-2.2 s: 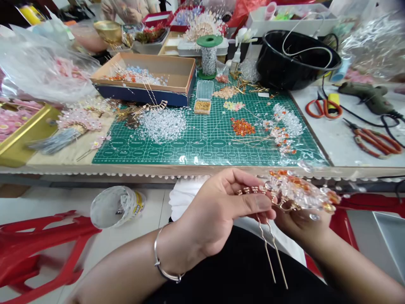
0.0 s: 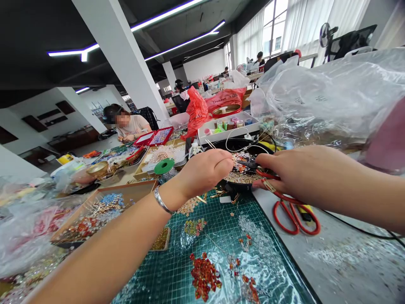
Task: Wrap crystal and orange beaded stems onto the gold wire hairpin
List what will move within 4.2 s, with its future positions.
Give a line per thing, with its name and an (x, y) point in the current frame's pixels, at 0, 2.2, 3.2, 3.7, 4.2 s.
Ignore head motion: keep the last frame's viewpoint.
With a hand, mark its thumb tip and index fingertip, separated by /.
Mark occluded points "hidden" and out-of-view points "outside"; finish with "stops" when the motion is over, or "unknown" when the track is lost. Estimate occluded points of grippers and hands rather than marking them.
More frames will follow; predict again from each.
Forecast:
gold wire hairpin with crystal and orange beads: (239, 167) outside hidden hidden hidden
red-handled pliers: (271, 179) outside stops
left hand: (229, 167)/(233, 167) outside unknown

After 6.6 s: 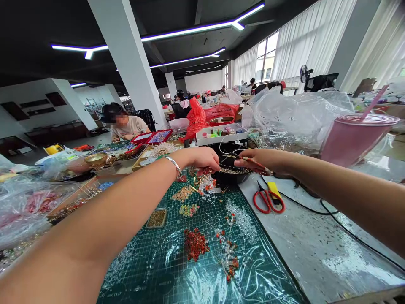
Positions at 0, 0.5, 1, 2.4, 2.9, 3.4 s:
gold wire hairpin with crystal and orange beads: (205, 179) (208, 195) hidden hidden hidden hidden
red-handled pliers: (252, 165) (311, 222) (319, 244) stops
crystal and orange beaded wire stem: (211, 172) (216, 190) hidden hidden hidden hidden
left hand: (224, 171)/(219, 173) (218, 170)/(212, 182) unknown
right hand: (236, 167)/(237, 167) (293, 201)/(295, 206) unknown

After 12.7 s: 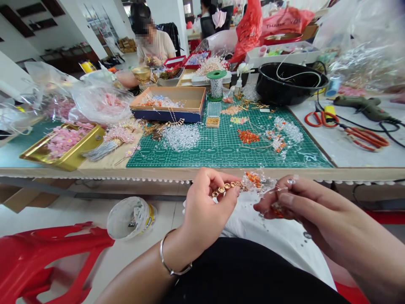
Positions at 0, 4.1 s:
gold wire hairpin with crystal and orange beads: (238, 185) (249, 189)
left hand: (235, 189)/(220, 192) (240, 195)/(239, 201)

